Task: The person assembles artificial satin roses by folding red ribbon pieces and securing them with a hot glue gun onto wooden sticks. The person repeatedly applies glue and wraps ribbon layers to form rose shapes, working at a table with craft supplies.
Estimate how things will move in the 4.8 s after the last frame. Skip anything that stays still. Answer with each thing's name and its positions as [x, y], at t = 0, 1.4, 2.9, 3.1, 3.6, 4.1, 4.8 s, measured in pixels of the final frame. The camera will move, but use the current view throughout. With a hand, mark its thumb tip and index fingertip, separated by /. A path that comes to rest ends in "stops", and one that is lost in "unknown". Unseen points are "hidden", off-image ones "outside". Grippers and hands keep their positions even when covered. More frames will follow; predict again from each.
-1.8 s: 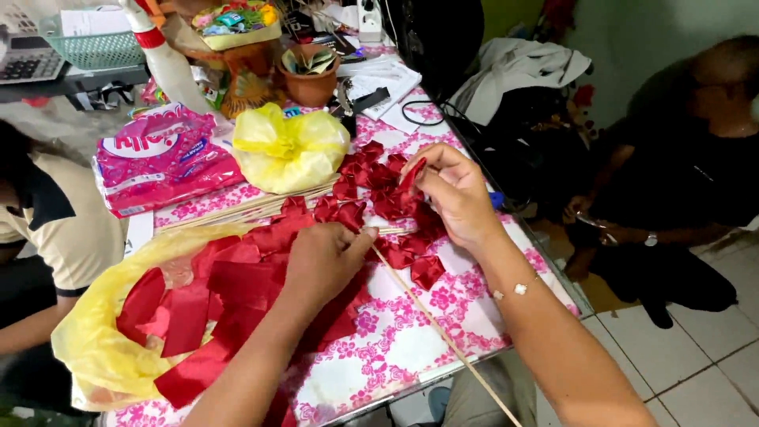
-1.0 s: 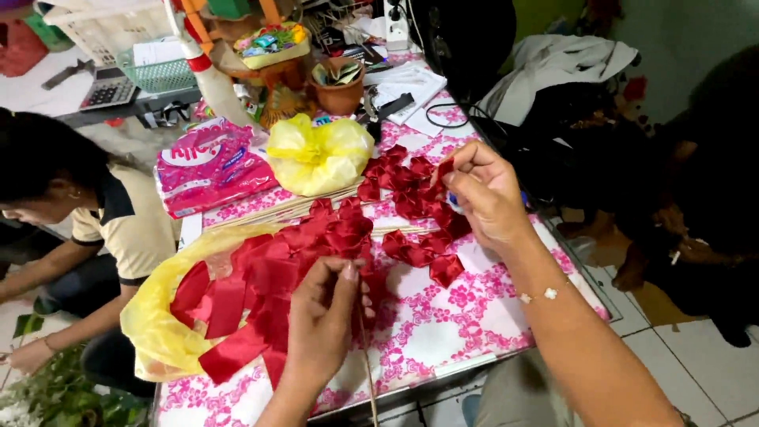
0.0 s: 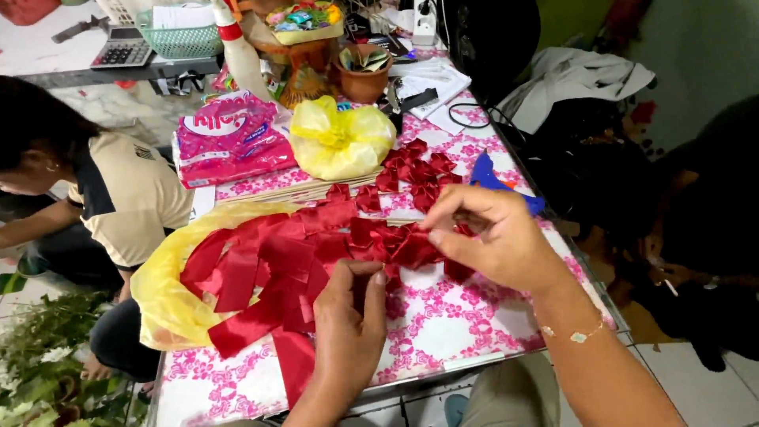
red satin rose on wooden stick: [377, 243] [381, 240] [404, 236] [411, 240] [420, 245] [410, 240] [410, 248]
folded red satin petal: [417, 241] [397, 235] hidden hidden hidden hidden hidden
left hand: [379, 276]/[380, 272] [386, 273]/[382, 249] [399, 275]/[390, 250] [395, 274]/[388, 247] [407, 287]/[403, 257] [400, 281]/[389, 253] [402, 286]/[390, 261]
right hand: [430, 232]/[422, 229] [409, 233]/[405, 234] [402, 253]/[422, 214] [409, 269]/[422, 215] [416, 264]/[423, 226] [419, 263]/[416, 212] [420, 311]/[411, 282]

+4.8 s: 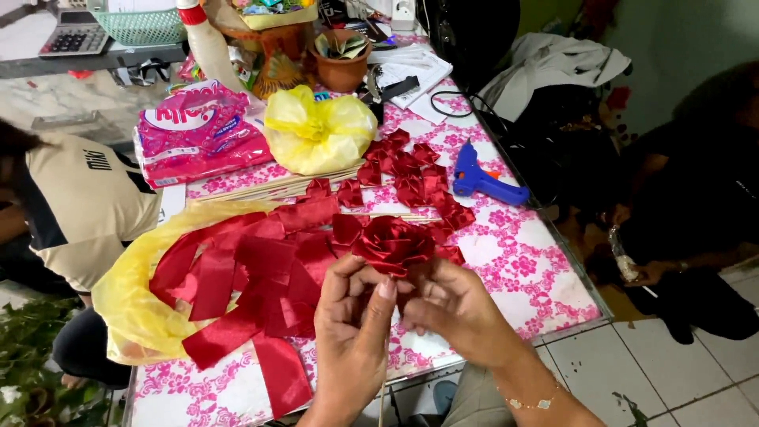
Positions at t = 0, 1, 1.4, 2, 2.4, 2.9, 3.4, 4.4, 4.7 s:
red satin rose on wooden stick: [394, 246] [416, 268] [423, 347] [408, 283] [389, 246] [401, 154] [378, 161] [363, 179] [363, 179]
red satin ribbon piece: [307, 213] [307, 213] [307, 213] [307, 213] [307, 213] hidden hidden [314, 197] [336, 195]
left hand: [387, 286]/[374, 261] [408, 289]/[406, 276] [440, 372]/[441, 340] [413, 306]/[420, 305] [399, 261]/[397, 285] [348, 214]/[339, 184] [344, 235]/[339, 219] [316, 206]/[304, 170] [338, 213]/[328, 175]
right hand: [407, 310]/[396, 280] [401, 324]/[398, 317] [418, 373]/[418, 360] [408, 338]/[407, 331] [395, 304]/[406, 305] [422, 227]/[420, 218] [392, 215]/[391, 211] [475, 179]/[470, 155] [392, 203]/[390, 186]

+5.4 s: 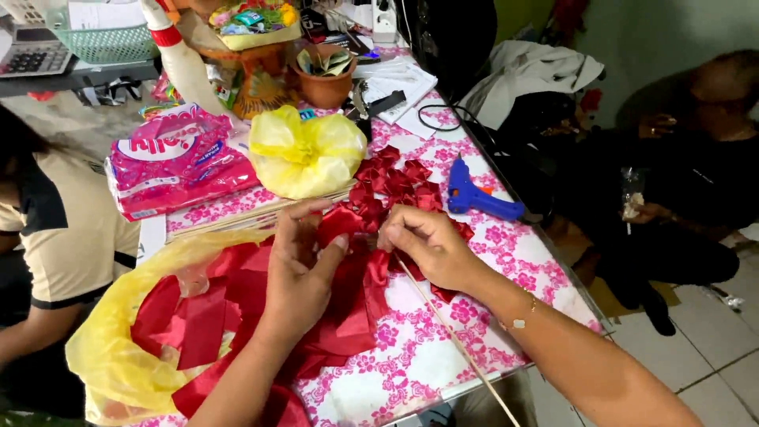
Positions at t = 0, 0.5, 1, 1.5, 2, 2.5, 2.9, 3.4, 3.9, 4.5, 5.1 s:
blue hot glue gun: [473, 196] [473, 196] [473, 196] [473, 196] [473, 196] [473, 196] [473, 196] [473, 196] [469, 193] [398, 242] [391, 253]
red satin ribbon piece: [339, 224] [359, 227] [313, 216] [332, 226] [343, 239] [363, 242] [365, 247] [342, 237] [333, 232] [311, 222] [311, 222]
folded red satin petal: hidden hidden [385, 277] [385, 299] stops
left hand: [341, 239]/[324, 204] [352, 244]/[364, 209] [306, 228]/[315, 196] [329, 241]/[336, 202] [343, 248]/[350, 208] [358, 257]/[370, 218] [360, 262]/[372, 226] [340, 252]/[350, 211] [329, 250]/[336, 205] [300, 246]/[309, 192] [302, 247]/[307, 190]
right hand: [386, 226]/[385, 250] [364, 273]/[369, 279] [395, 276]/[385, 268] [380, 265]/[373, 253] [387, 239]/[386, 253] [405, 216]/[396, 234] [427, 197]/[421, 215] [473, 202]/[468, 166] [486, 213]/[481, 188] [403, 253]/[410, 252] [392, 271]/[405, 267]

